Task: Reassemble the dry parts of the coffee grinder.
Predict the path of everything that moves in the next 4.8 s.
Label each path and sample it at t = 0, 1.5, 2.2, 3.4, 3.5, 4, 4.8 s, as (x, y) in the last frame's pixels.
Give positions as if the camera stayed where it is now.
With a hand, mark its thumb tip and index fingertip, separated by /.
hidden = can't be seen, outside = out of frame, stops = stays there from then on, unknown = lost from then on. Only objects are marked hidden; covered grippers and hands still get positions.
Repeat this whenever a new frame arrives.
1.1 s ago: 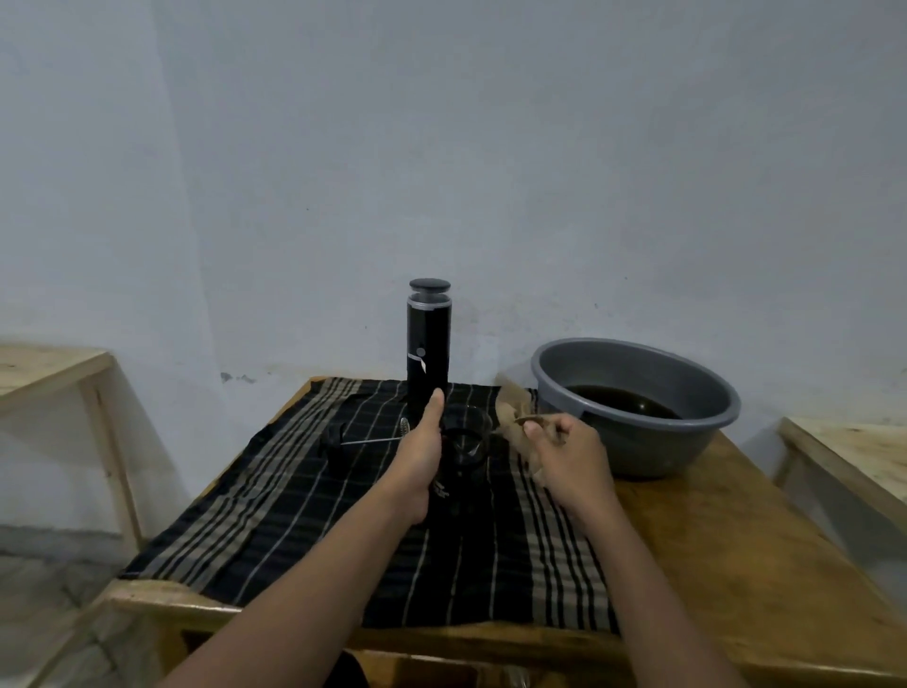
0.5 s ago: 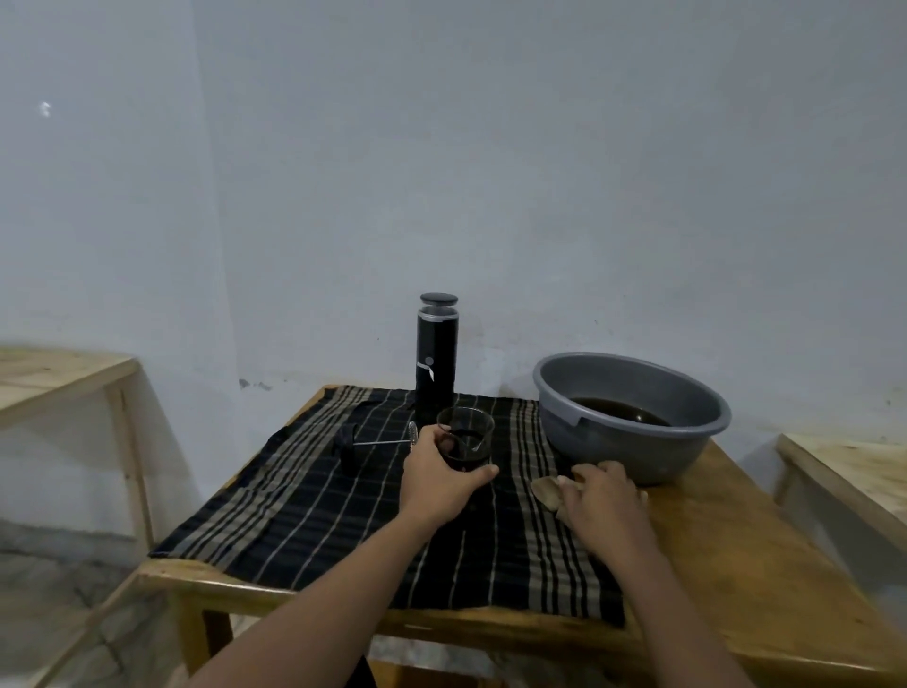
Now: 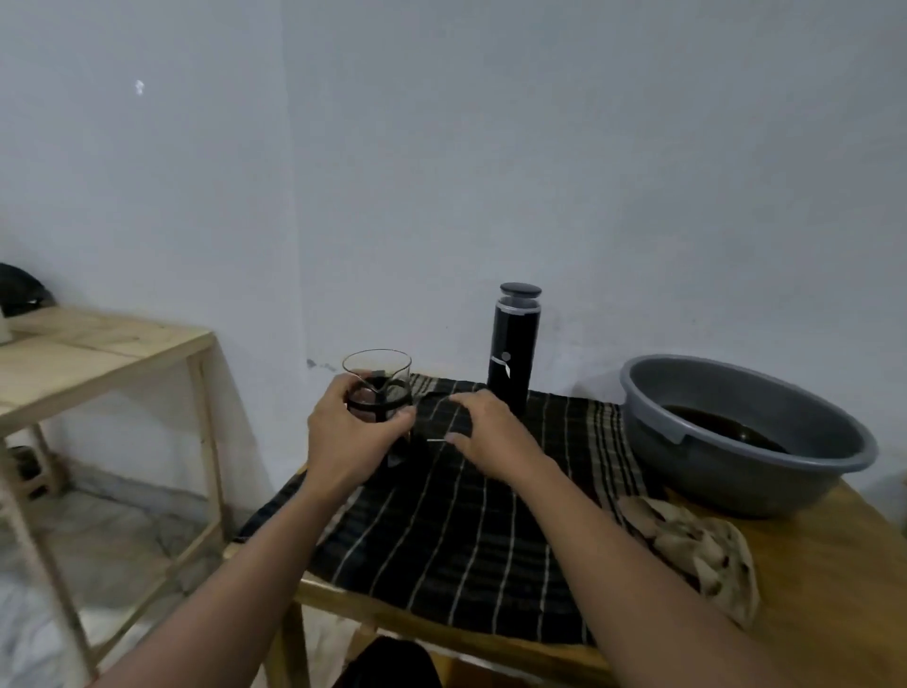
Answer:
glass French press beaker with black frame: (378, 401) (510, 447) (507, 450) (596, 375) (594, 373) (598, 377) (613, 399)
black plunger lid with metal rod: (451, 430) (517, 396) (505, 416) (584, 356) (581, 355) (583, 357) (586, 362)
tan wiping cloth: (694, 550) (694, 550) (694, 550) (694, 550) (694, 550) (694, 550) (860, 593)
left hand: (411, 415)/(385, 383) (544, 471)/(507, 423) (540, 475)/(508, 433) (580, 388)/(558, 368) (576, 383)/(556, 369) (571, 386)/(562, 373) (694, 527)/(691, 531)
right hand: (444, 434)/(450, 390) (509, 399)/(517, 373) (475, 369)/(526, 373) (621, 347)/(589, 362) (615, 344)/(585, 365) (603, 354)/(581, 371) (712, 581)/(712, 552)

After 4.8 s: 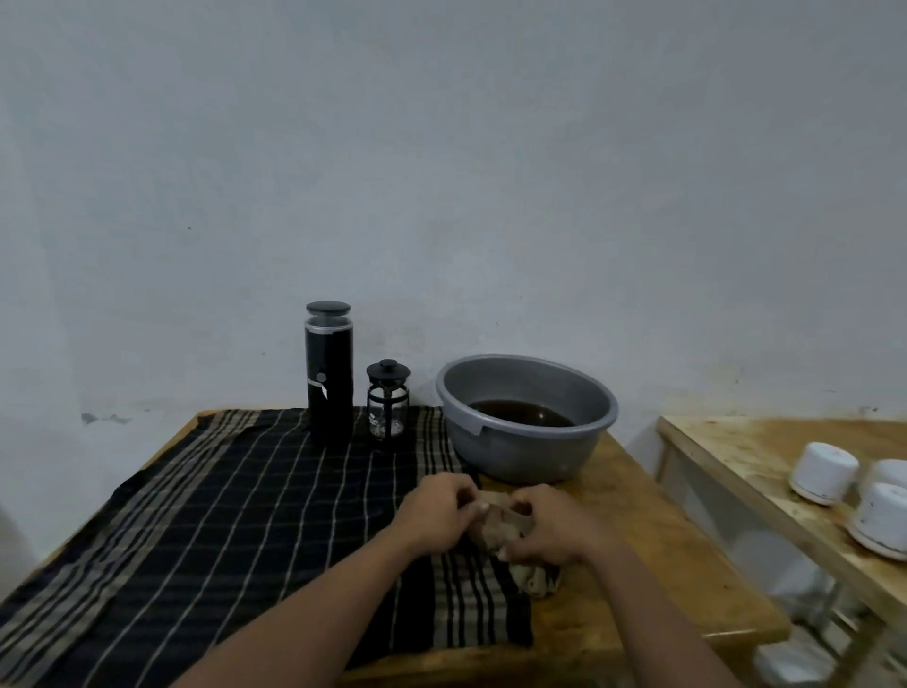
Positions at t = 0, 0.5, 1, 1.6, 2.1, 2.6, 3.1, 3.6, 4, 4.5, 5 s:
tan wiping cloth: (505, 535) (484, 459) (477, 472) (474, 489) (459, 479) (422, 477) (392, 483) (359, 466) (401, 478) (503, 500) (628, 462)
left hand: (485, 505)/(484, 509) (465, 398)/(484, 442) (464, 425)/(461, 442) (456, 419)/(451, 432) (378, 407)/(380, 403) (365, 410)/(369, 410) (349, 392)/(348, 366) (306, 396)/(309, 370) (329, 422)/(322, 397) (423, 449)/(423, 452) (555, 457)/(554, 459)
right hand: (497, 549)/(497, 523) (536, 411)/(519, 417) (490, 405)/(479, 410) (459, 432)/(475, 400) (485, 439)/(487, 441) (484, 425)/(484, 408) (453, 462)/(448, 468) (444, 433)/(456, 407) (461, 425)/(463, 412) (587, 436)/(579, 446) (717, 456)/(701, 458)

